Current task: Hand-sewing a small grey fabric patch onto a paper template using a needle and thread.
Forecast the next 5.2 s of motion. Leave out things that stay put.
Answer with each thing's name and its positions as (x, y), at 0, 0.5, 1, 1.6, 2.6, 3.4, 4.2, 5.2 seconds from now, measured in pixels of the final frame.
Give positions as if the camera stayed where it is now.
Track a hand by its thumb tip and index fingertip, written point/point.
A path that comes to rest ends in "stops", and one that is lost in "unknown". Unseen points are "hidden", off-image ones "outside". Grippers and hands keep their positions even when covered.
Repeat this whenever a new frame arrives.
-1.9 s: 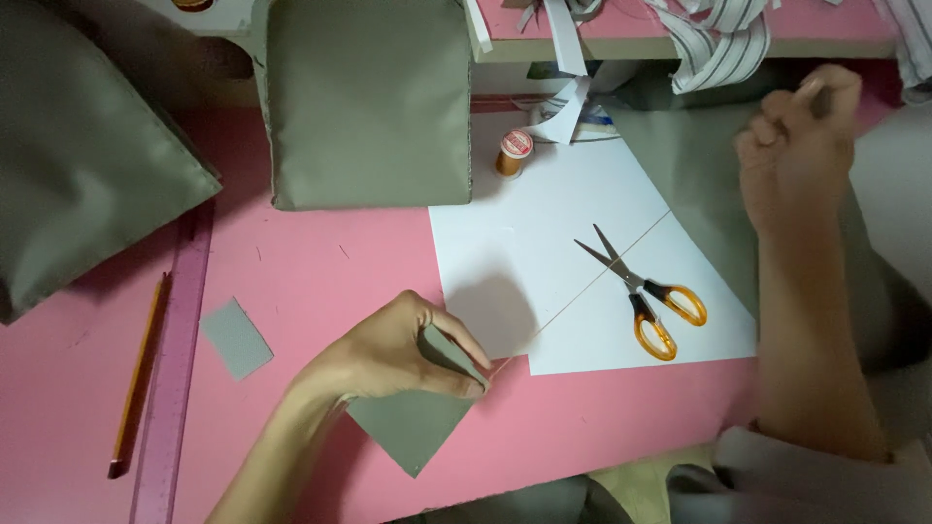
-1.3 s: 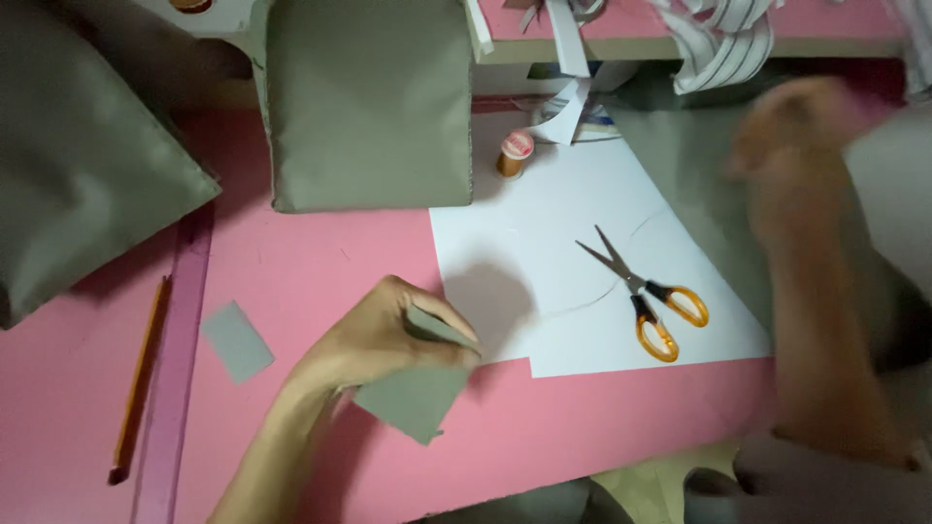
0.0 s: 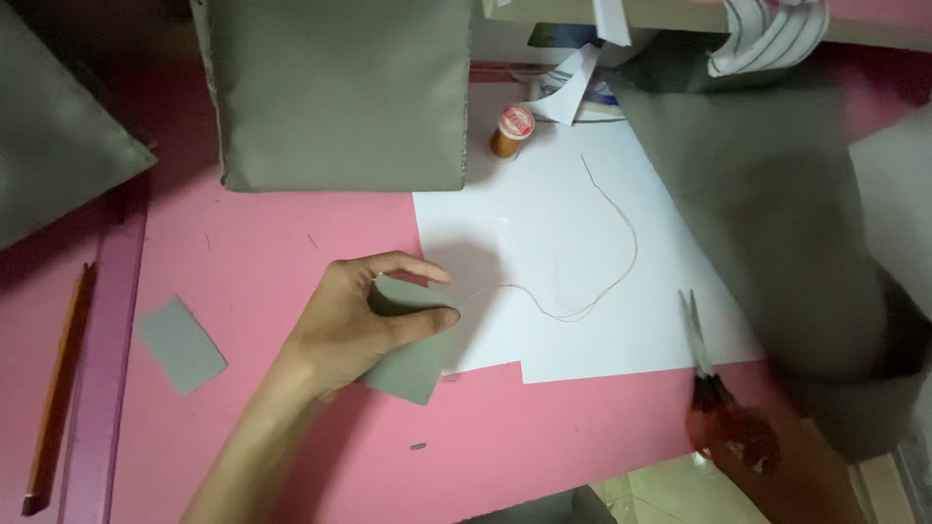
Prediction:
grey fabric patch with white paper backing: (412, 346) (408, 363) (404, 373) (409, 376) (390, 358) (380, 318) (370, 306) (281, 319)
orange-handled scissors: (706, 381) (674, 504) (534, 390) (530, 386) (576, 352) (669, 286) stops
left hand: (456, 318)/(452, 287) (466, 333)/(458, 308) (451, 350)/(432, 306) (459, 356)/(433, 304) (435, 333)/(416, 310) (385, 258)/(389, 232) (355, 230)/(357, 235) (451, 292)/(463, 275)
right hand: (698, 427)/(716, 438) (660, 456)/(651, 467) (547, 395)/(542, 431) (548, 437)/(537, 433) (594, 365)/(566, 385) (682, 290)/(704, 285) (478, 282)/(467, 271) (477, 253)/(486, 248)

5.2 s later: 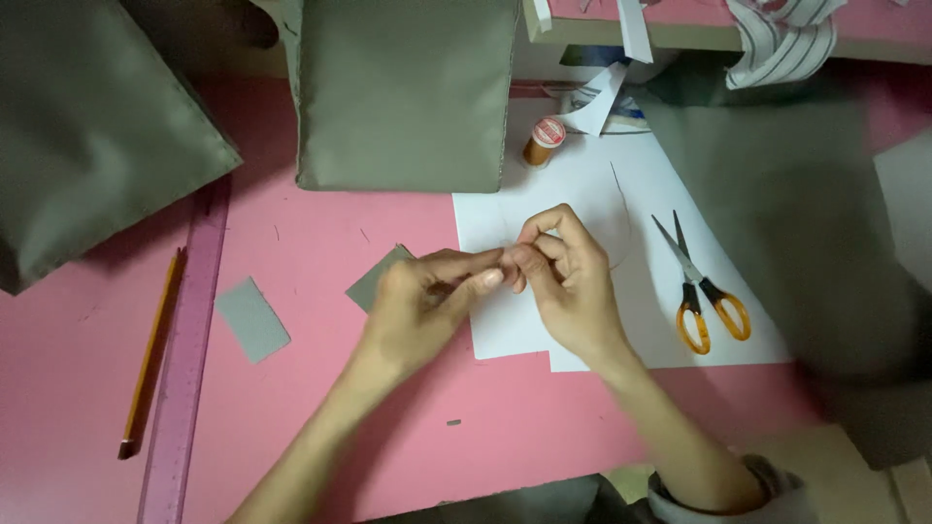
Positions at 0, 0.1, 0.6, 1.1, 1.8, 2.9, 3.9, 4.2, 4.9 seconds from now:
sewing needle with orange thread: (615, 176) (614, 176) (613, 182) (596, 199) (593, 198) (380, 200) (368, 195) (361, 189) (355, 182)
left hand: (496, 277)/(507, 262) (498, 263)/(504, 246) (487, 257)/(491, 253) (491, 280)/(496, 296) (495, 313)/(513, 335) (352, 194)/(374, 208) (310, 204)/(343, 205) (291, 205)/(330, 195) (297, 183)/(323, 185)
right hand: (518, 245)/(526, 241) (509, 248)/(522, 234) (529, 238)/(540, 208) (509, 265)/(506, 283) (653, 173)/(616, 164) (531, 331)/(570, 322) (547, 305)/(618, 321) (579, 300)/(660, 298) (565, 272)/(567, 269)

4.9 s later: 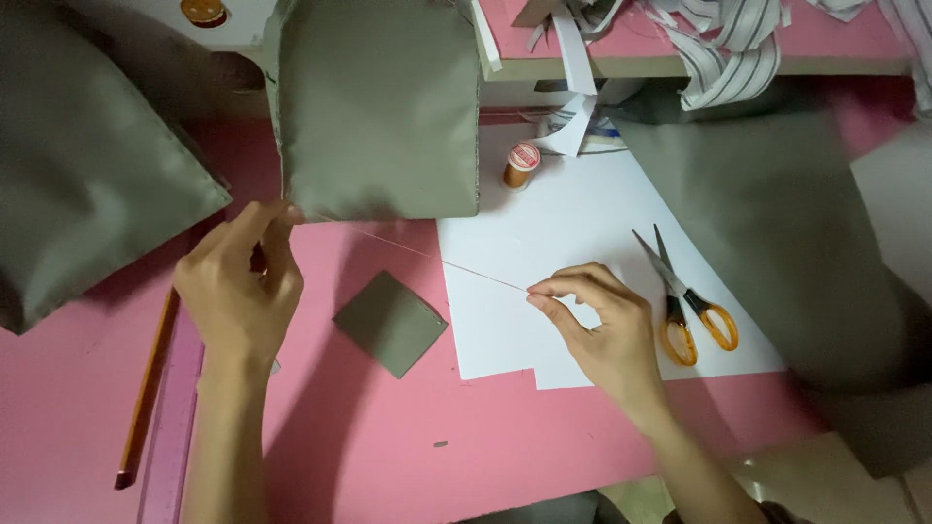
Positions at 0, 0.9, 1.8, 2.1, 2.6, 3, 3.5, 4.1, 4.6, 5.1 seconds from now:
grey fabric patch with white paper backing: (390, 323) (390, 323) (390, 323) (395, 354) (363, 408) (381, 400) (375, 335) (407, 272) (420, 286) (454, 285)
sewing needle with orange thread: (326, 220) (466, 346) (589, 232) (610, 303) (540, 272) (666, 212) (845, 172) (472, 264) (488, 256) (499, 245)
left hand: (272, 223)/(296, 224) (503, 392)/(505, 421) (359, 308)/(413, 270) (392, 339)/(403, 314) (430, 313)/(469, 281) (436, 299)/(430, 336) (360, 256)/(376, 274) (391, 264)/(399, 261) (430, 298)/(417, 293) (393, 329)/(374, 229)
right hand: (534, 296)/(533, 293) (467, 347)/(494, 374) (581, 269)/(560, 273) (641, 304)/(612, 298) (555, 280)/(521, 270) (736, 177)/(746, 113) (816, 184)/(803, 185) (477, 264)/(469, 258) (492, 254)/(485, 253) (498, 252)/(496, 247)

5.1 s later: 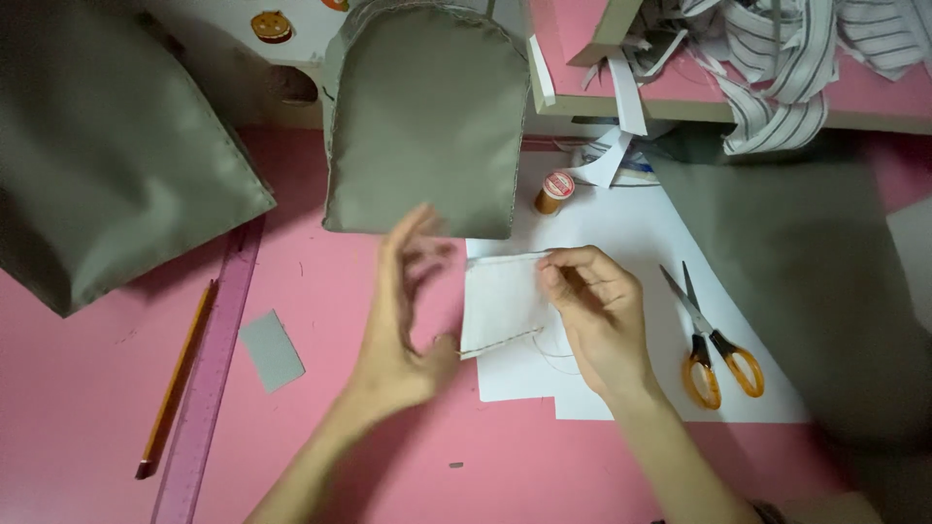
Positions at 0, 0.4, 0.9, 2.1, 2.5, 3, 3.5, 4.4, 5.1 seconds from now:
grey fabric patch with white paper backing: (505, 301) (477, 298) (472, 300) (500, 342) (505, 327) (481, 348) (477, 369) (471, 244) (469, 266)
sewing needle with orange thread: (546, 266) (548, 267) (524, 278) (553, 280) (545, 276) (514, 292) (502, 304) (515, 287) (534, 306)
left hand: (440, 339)/(432, 242) (498, 315)/(491, 288) (498, 299)/(491, 283) (488, 395)/(498, 274) (493, 317)/(482, 261) (488, 307)/(482, 289) (491, 315)/(490, 304) (471, 295)/(463, 256) (500, 300)/(487, 304)
right hand: (545, 274)/(542, 268) (551, 269)/(547, 265) (524, 290)/(528, 277) (538, 293)/(539, 287) (533, 285)/(532, 279) (510, 299)/(506, 293) (509, 302)/(503, 305) (515, 286)/(527, 287) (548, 289)/(552, 306)

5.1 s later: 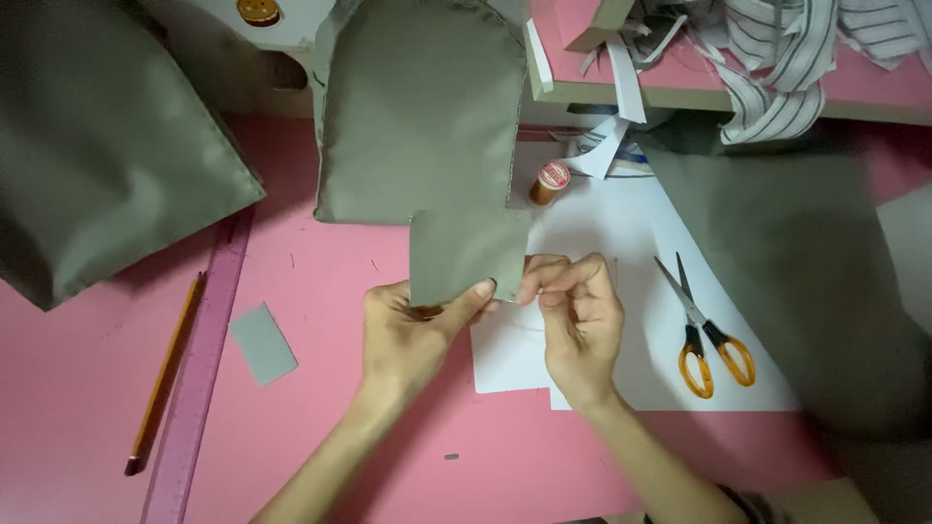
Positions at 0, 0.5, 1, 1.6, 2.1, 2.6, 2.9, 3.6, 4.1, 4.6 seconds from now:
grey fabric patch with white paper backing: (467, 256) (403, 228) (417, 232) (424, 243) (432, 256) (443, 264) (429, 251) (465, 277) (461, 272) (449, 276)
sewing needle with orange thread: (534, 295) (903, 303) (747, 294) (486, 279) (486, 285) (483, 285) (480, 286) (514, 295) (507, 300) (542, 253)
left hand: (499, 290)/(486, 295) (436, 257)/(434, 259) (451, 268)/(453, 265) (453, 269)/(456, 273) (463, 273)/(461, 270) (476, 279)/(461, 306) (458, 273)/(455, 279) (487, 295)/(472, 321) (478, 298)/(465, 322) (495, 290)/(488, 295)
right hand: (549, 279)/(552, 296) outside/(931, 341) (779, 270)/(783, 275) (494, 289)/(494, 287) (493, 295)/(491, 293) (493, 293)/(489, 296) (507, 273)/(495, 271) (520, 275)/(514, 261) (511, 275)/(511, 264) (551, 262)/(556, 274)

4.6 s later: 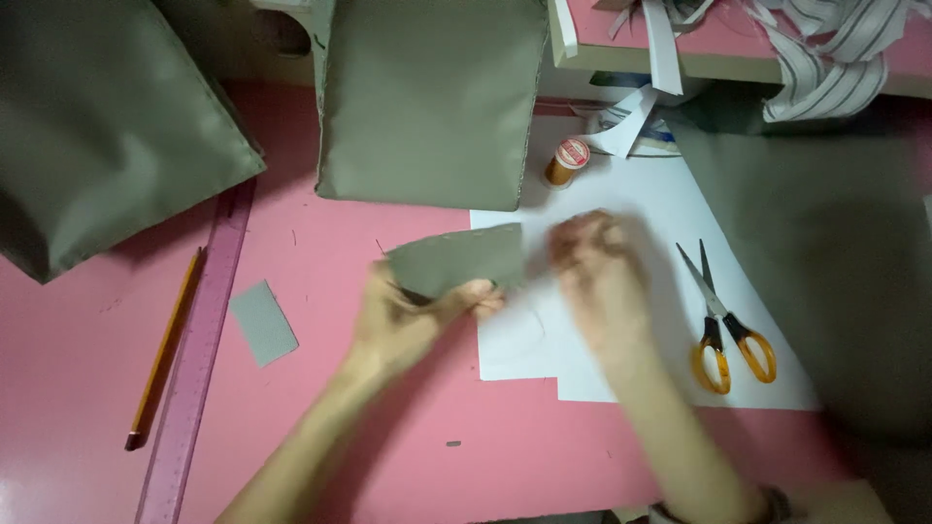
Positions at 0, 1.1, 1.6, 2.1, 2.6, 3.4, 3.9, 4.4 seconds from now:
grey fabric patch with white paper backing: (456, 262) (412, 224) (443, 241) (444, 245) (437, 241) (450, 248) stops
sewing needle with orange thread: (556, 237) (767, 224) (519, 284) (513, 288) (550, 240) (511, 293) stops
left hand: (504, 278)/(497, 284) (451, 266)/(452, 275) (480, 290)/(478, 283) (489, 291)/(475, 289) stops
right hand: (565, 248)/(570, 261) (827, 209)/(826, 213) (516, 271)/(521, 273) (509, 279)/(518, 288) (556, 245)/(556, 243) (510, 283)/(513, 292) stops

